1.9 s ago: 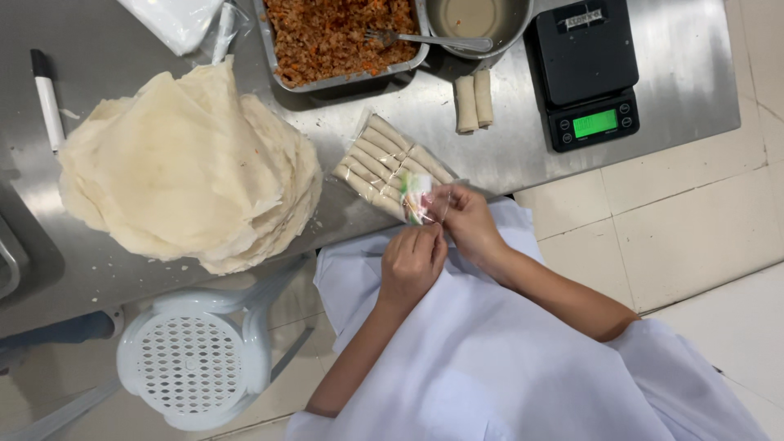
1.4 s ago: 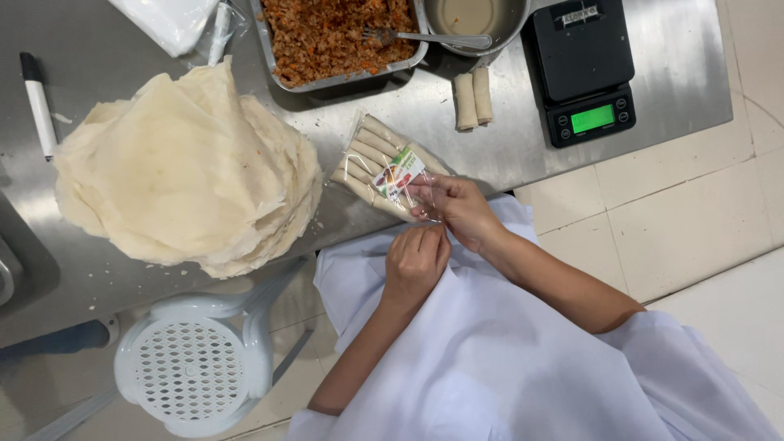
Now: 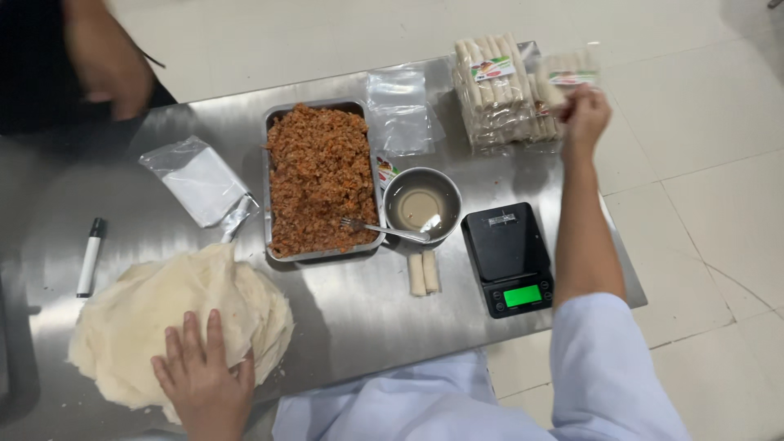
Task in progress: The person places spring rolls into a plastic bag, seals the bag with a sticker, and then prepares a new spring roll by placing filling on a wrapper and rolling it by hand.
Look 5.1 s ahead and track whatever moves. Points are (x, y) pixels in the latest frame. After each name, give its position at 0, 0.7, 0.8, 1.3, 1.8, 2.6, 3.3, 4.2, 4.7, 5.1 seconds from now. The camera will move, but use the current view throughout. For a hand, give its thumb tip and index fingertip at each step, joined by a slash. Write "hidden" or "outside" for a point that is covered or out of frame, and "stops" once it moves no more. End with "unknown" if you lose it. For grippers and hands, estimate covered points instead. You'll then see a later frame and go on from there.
clear bag of spring rolls: (568, 77) (528, 118) stops
colorful label sticker: (572, 78) (545, 103) (545, 103) (545, 103) (545, 103) (545, 103) (545, 103) (545, 103) (545, 103) hidden
wrapper made into a spring roll: (165, 318) (170, 321) (180, 326) (322, 345) (379, 334) (363, 315) (357, 314) (354, 307) (363, 311) (363, 311)
pair of spring rolls: (424, 273) (424, 273) (424, 273) (427, 270) (430, 268) (468, 255) (504, 244) stops
metal fork: (386, 230) (386, 230) (386, 230) (386, 230) (386, 230) (386, 230) (381, 227) (356, 233) (355, 225) (368, 233)
left hand: (249, 349)/(212, 314) (208, 346)/(209, 323) (168, 359)/(183, 332) (278, 366)/(307, 343) (360, 313)/(326, 292) (319, 307)/(302, 297) (402, 335)/(394, 329) (386, 366)/(366, 349) (375, 372)/(371, 368) (312, 265)/(303, 266)
right hand: (581, 85)/(573, 94) (532, 138)/(531, 131) (471, 205)/(460, 192) (371, 324)/(360, 322) (418, 279)/(441, 257) (447, 249)/(474, 223) (393, 233)/(392, 225) (368, 234)/(369, 237) (377, 224)/(366, 220) (381, 233)/(374, 229)

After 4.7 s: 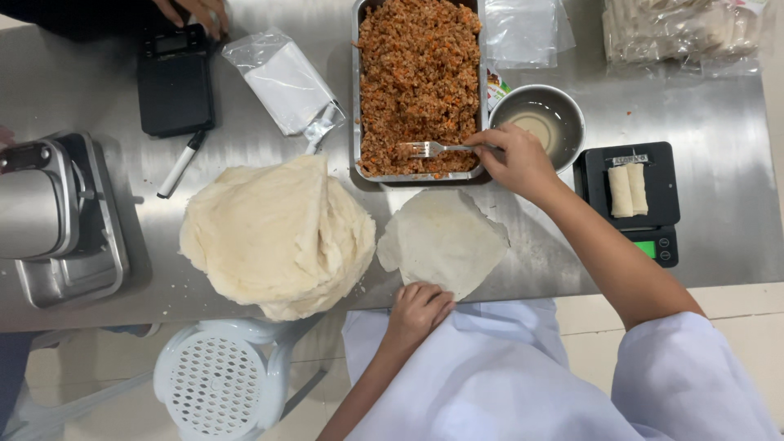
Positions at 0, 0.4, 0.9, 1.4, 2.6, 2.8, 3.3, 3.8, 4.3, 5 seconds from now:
wrapper made into a spring roll: (442, 243) (442, 243) (442, 243) (444, 242) (442, 243) (444, 242) (442, 233) (446, 226) (440, 232) (417, 236)
metal fork: (456, 148) (468, 159) (477, 157) (486, 260) (489, 274) (483, 272) (496, 153) stops
left hand: (455, 304)/(450, 299) (408, 188)/(399, 188) (402, 200)/(404, 195) (426, 287)/(419, 273) (440, 283)/(430, 277) (446, 296)/(431, 284) (434, 277)/(432, 271) (423, 258)/(419, 242) (437, 263)/(448, 249) (427, 290)/(428, 274)
right hand: (481, 149)/(469, 144) (482, 160)/(475, 155) (493, 163)/(486, 153) (510, 265)/(500, 263) (517, 280)/(505, 277) (507, 277)/(498, 272) (522, 162)/(516, 156) (429, 270)/(431, 260) (466, 258)/(473, 237) (428, 263)/(425, 255)

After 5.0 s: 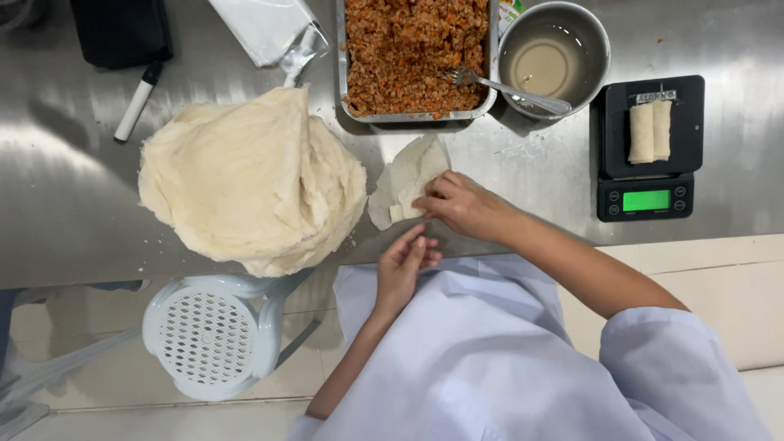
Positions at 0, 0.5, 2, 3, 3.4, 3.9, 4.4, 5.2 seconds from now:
wrapper made into a spring roll: (410, 184) (448, 196) (452, 180) (463, 206) (444, 200) (422, 192) (431, 207) (448, 219)
left hand: (421, 242)/(422, 225) (448, 234)/(442, 221) (438, 193)/(435, 189) (465, 199)/(475, 190) (436, 190)/(450, 175) (412, 185)/(422, 166) (420, 213)/(418, 206) (431, 218)/(432, 203)
right hand: (422, 214)/(419, 205) (461, 233)/(453, 227) (455, 195)/(455, 192) (545, 120)/(563, 104) (557, 166)/(557, 139) (475, 205)/(450, 191) (446, 196)/(447, 204) (465, 214)/(453, 205)

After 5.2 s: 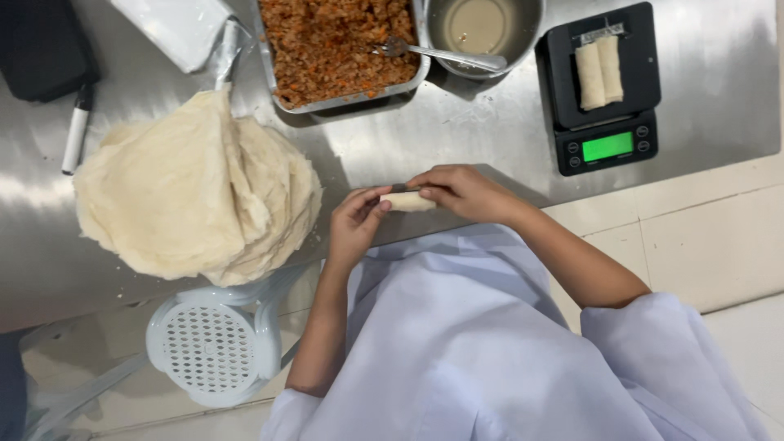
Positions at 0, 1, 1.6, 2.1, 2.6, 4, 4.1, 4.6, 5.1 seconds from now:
wrapper made into a spring roll: (408, 201) (627, 52) (629, 67) stops
thick bunch of wrappers: (172, 184) (210, 166) (398, 197) (407, 183) (413, 176) (416, 180) (418, 182) (421, 186) (430, 180)
left hand: (389, 202)/(389, 186) (194, 208)/(179, 202) (344, 235)/(349, 217) (372, 249)/(359, 228) (384, 250)/(368, 232) (379, 235)/(369, 221) (371, 229)/(361, 214) (369, 219)/(365, 219) (381, 217)/(379, 204)
right hand: (420, 193)/(409, 185) (614, 92)/(626, 69) (434, 167)/(435, 157) (390, 235)/(398, 215) (386, 242)/(385, 240) (407, 220)/(398, 212) (412, 221)/(403, 212) (431, 207)/(422, 201) (417, 207)/(415, 208)

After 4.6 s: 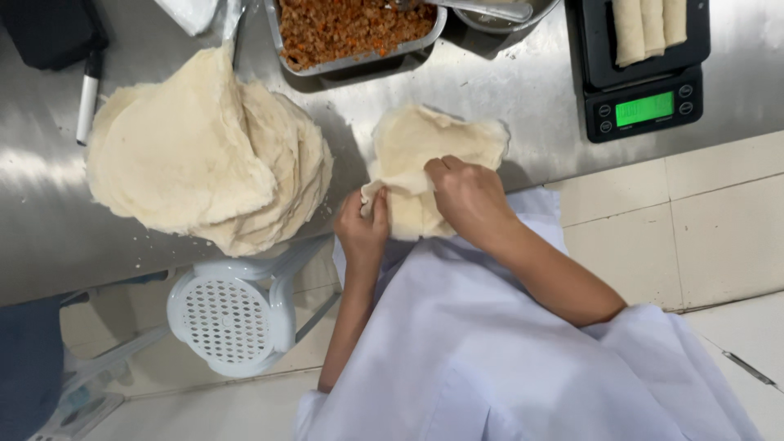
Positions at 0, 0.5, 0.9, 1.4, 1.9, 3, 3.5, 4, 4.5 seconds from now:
thick bunch of wrappers: (435, 157) (446, 151) (444, 150) (447, 155) (401, 177) (191, 171) stops
thin round wrapper: (416, 218) (423, 221) (426, 223) (439, 219) hidden (434, 146) stops
left hand: (381, 191)/(377, 192) (393, 190)/(392, 176) (401, 180)/(399, 165) (405, 161)/(403, 148) (290, 143)/(280, 146) (401, 216)/(395, 197) (428, 217)/(411, 204) (431, 215)/(409, 194) (424, 214)/(410, 198)
right hand: (445, 178)/(436, 172) (431, 179)/(428, 180) (440, 165)/(437, 163) (471, 180)/(468, 166) (502, 150)/(503, 171) (440, 212)/(432, 195) (435, 215)/(430, 209) (431, 204)/(435, 210) (434, 190)/(428, 192)

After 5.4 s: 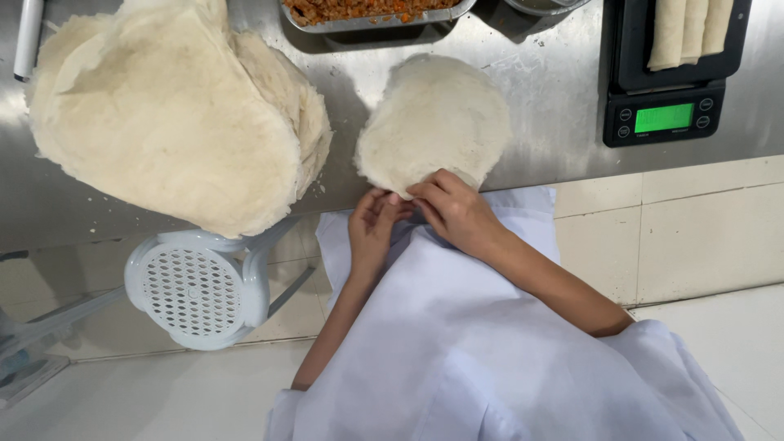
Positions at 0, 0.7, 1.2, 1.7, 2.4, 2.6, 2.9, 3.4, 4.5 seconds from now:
thin round wrapper: (434, 126) (426, 130) (432, 129) (436, 131) (440, 151) (440, 163) (446, 166) (458, 156) (438, 162)
left hand: (396, 196)/(393, 184) (374, 198)/(366, 183) (404, 188)/(400, 181) (394, 192)/(375, 184) (388, 185)/(381, 163) (378, 197)/(370, 167) (396, 180)/(394, 154) (417, 161)/(413, 142) (440, 148)/(428, 114)
right hand: (416, 199)/(412, 192) (384, 202)/(382, 190) (405, 185)/(404, 190) (411, 177)/(412, 186) (403, 175)/(403, 169) (426, 164)/(421, 156) (408, 185)/(414, 148) (435, 174)/(436, 145) (439, 141)/(445, 133)

